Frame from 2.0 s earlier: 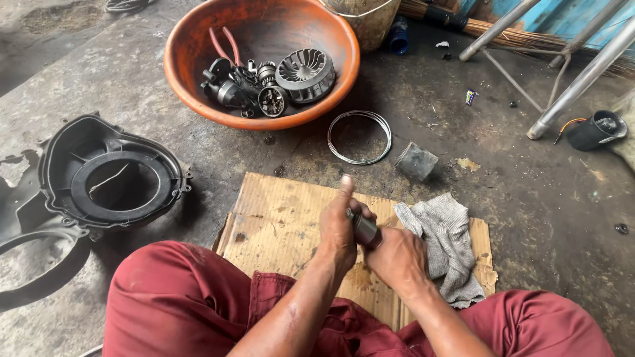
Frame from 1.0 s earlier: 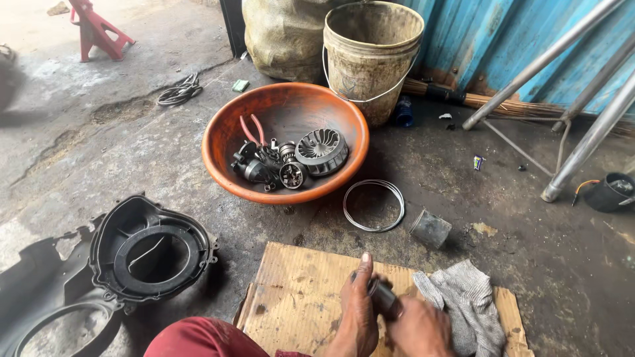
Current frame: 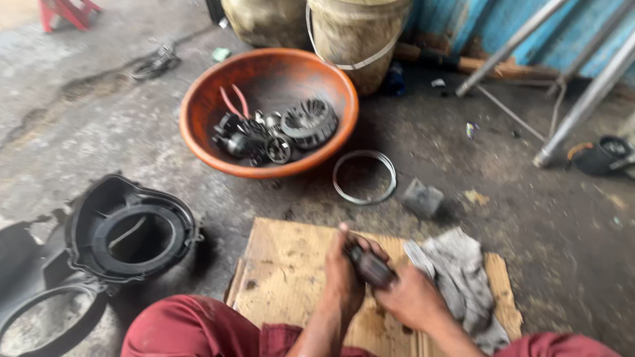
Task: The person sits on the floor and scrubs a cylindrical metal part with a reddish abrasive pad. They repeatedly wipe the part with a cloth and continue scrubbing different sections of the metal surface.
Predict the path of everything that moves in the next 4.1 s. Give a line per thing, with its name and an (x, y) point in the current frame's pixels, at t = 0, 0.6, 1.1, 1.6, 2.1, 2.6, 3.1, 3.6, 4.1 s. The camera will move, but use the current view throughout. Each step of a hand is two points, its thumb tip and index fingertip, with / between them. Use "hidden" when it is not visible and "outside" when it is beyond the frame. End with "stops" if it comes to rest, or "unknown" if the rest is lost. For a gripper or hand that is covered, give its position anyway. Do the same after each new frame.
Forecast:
cylindrical metal motor armature: (372, 268) (371, 283) (368, 280) (372, 293) (349, 276) (342, 264) (352, 272) (358, 274) (383, 297)
reddish abrasive pad: hidden hidden hidden hidden (374, 307) (366, 333) stops
grey cloth rag: (456, 281) (456, 281) (456, 281) (456, 281) (456, 281) (456, 281) (429, 299) (409, 315) (398, 308)
left hand: (341, 227)/(361, 247) (348, 231)/(353, 263) (347, 233)/(358, 255) (348, 242)/(367, 257) (311, 243)/(327, 264) (304, 242)/(320, 251) (316, 245)/(331, 254) (326, 248)/(338, 258) (354, 262)/(361, 275)
right hand: (380, 292)/(387, 289) (372, 319)/(373, 309) (377, 311)/(381, 308) (385, 302)/(390, 299) (364, 339)/(371, 322) (396, 288)/(417, 265) (447, 268)/(441, 253) (445, 270)/(431, 272) (431, 281)/(427, 284)

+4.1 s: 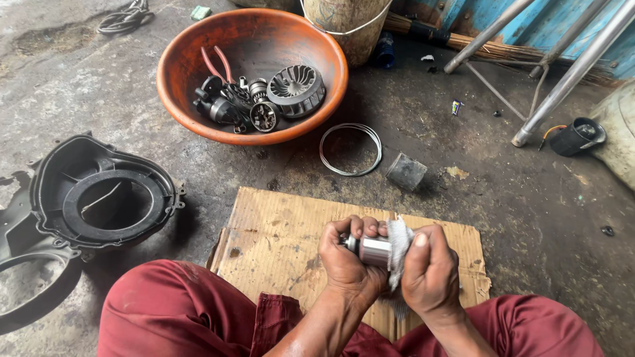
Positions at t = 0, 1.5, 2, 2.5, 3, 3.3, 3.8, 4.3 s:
cylindrical metal motor armature: (374, 251) (391, 235) (362, 213) (334, 191) (368, 229) stops
reddish abrasive pad: (355, 284) (355, 284) (354, 283) (353, 281) (398, 225) (395, 226) (386, 238) (387, 238)
grey cloth rag: (399, 253) (431, 254) (424, 275) (442, 249) stops
left hand: (348, 217)/(354, 230) (407, 252)/(397, 228) (400, 272)/(416, 237) (359, 195)/(344, 182) (359, 237)/(379, 216) (357, 236)/(376, 214) (362, 231)/(374, 212) (362, 233)/(375, 213)
right hand: (420, 239)/(415, 242) (440, 219)/(431, 212) (421, 230)/(411, 241) (350, 268)/(366, 269) (406, 218)/(404, 211) (412, 209)/(389, 219) (376, 246)/(386, 232) (377, 244)/(388, 233)

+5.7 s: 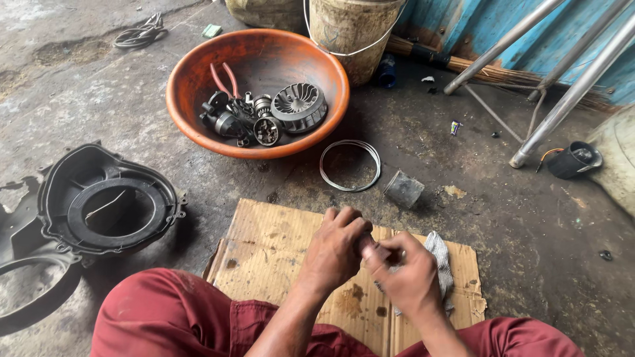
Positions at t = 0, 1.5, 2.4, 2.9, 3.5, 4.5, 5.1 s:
reddish abrasive pad: (390, 257) (373, 272) (373, 272) (378, 255) (382, 261) (385, 254) (384, 272)
left hand: (362, 246)/(370, 225) (356, 243)/(363, 230) (357, 242)/(359, 232) (356, 238)/(360, 229) (364, 245)/(367, 237) (367, 243)/(368, 231) (363, 240)/(372, 226)
right hand: (373, 251)/(383, 248) (376, 242)/(372, 248) (373, 244)/(373, 246) (369, 249)/(376, 244) (372, 256)/(383, 254) (373, 254)/(380, 253) (387, 239)/(374, 247)

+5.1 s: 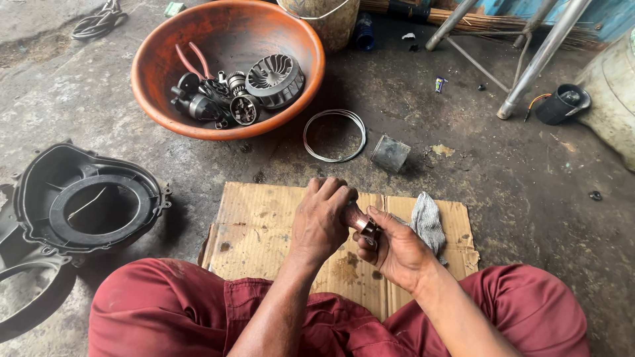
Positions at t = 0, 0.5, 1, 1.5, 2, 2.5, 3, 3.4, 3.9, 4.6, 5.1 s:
cylindrical metal motor armature: (355, 217) (355, 221) (350, 215) (355, 217) (342, 199) (331, 206) stops
reddish abrasive pad: (369, 240) (364, 244) (365, 240) (364, 236) (375, 211) (371, 246) (358, 220) (362, 223) (353, 237) (354, 226) (357, 228)
left hand: (346, 211)/(352, 196) (347, 212)/(354, 198) (344, 211)/(349, 194) (342, 207)/(354, 188) (327, 182)/(315, 166) (315, 185)/(317, 178) (312, 183)/(311, 181) (316, 184)/(317, 182) stops
right hand: (369, 207)/(357, 217) (366, 212)/(361, 221) (364, 219)/(363, 220) (371, 209)/(362, 216) (358, 218)/(368, 205) (358, 212)/(353, 214) (346, 227)/(353, 212) (347, 224)/(356, 218) (347, 218)/(349, 222) (343, 234)/(355, 222) (346, 230)/(359, 219)

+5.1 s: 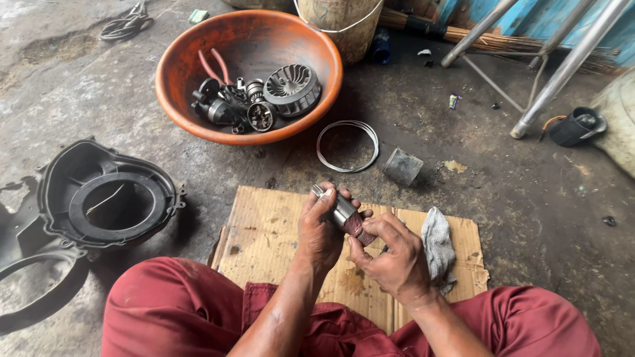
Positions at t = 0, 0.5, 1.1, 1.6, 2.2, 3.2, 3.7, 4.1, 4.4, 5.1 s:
reddish abrasive pad: (366, 237) (367, 235) (363, 254) (361, 249) (363, 237) (361, 246) (360, 250) (375, 239) (364, 239) (359, 253)
right hand: (356, 239)/(369, 229) (355, 235)/(365, 230) (367, 226)/(360, 228) (363, 234)/(365, 235) (352, 238)/(366, 230) (352, 236)/(359, 232) (362, 224)/(356, 230) (352, 233)/(360, 227) (350, 241)/(365, 230) (362, 225)/(356, 231)

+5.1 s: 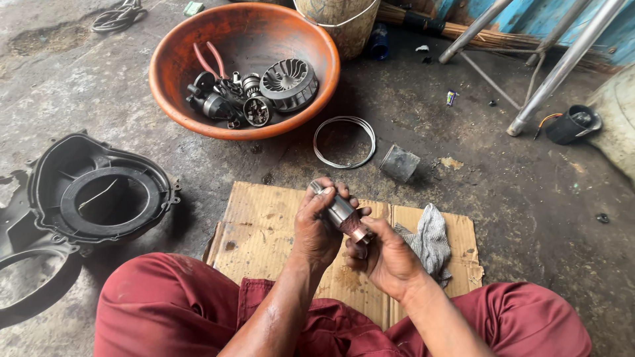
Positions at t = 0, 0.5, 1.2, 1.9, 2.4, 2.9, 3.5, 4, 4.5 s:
reddish abrasive pad: (359, 251) (359, 248) (363, 234) (355, 255) (354, 254) (357, 256) (357, 242) (374, 232) (366, 235)
left hand: (328, 192)/(329, 186) (328, 190)/(328, 183) (327, 192)/(326, 185) (312, 183)/(324, 194) (315, 181)/(324, 190) (317, 181)/(324, 190) (313, 181)/(324, 193) (318, 176)/(331, 190) (312, 180)/(325, 196)
right hand: (361, 223)/(356, 229) (368, 218)/(351, 226) (354, 232)/(362, 231) (355, 230)/(352, 237) (357, 221)/(343, 231) (359, 222)/(348, 233) (346, 242)/(359, 232) (360, 232)/(364, 226) (355, 237)/(360, 232)

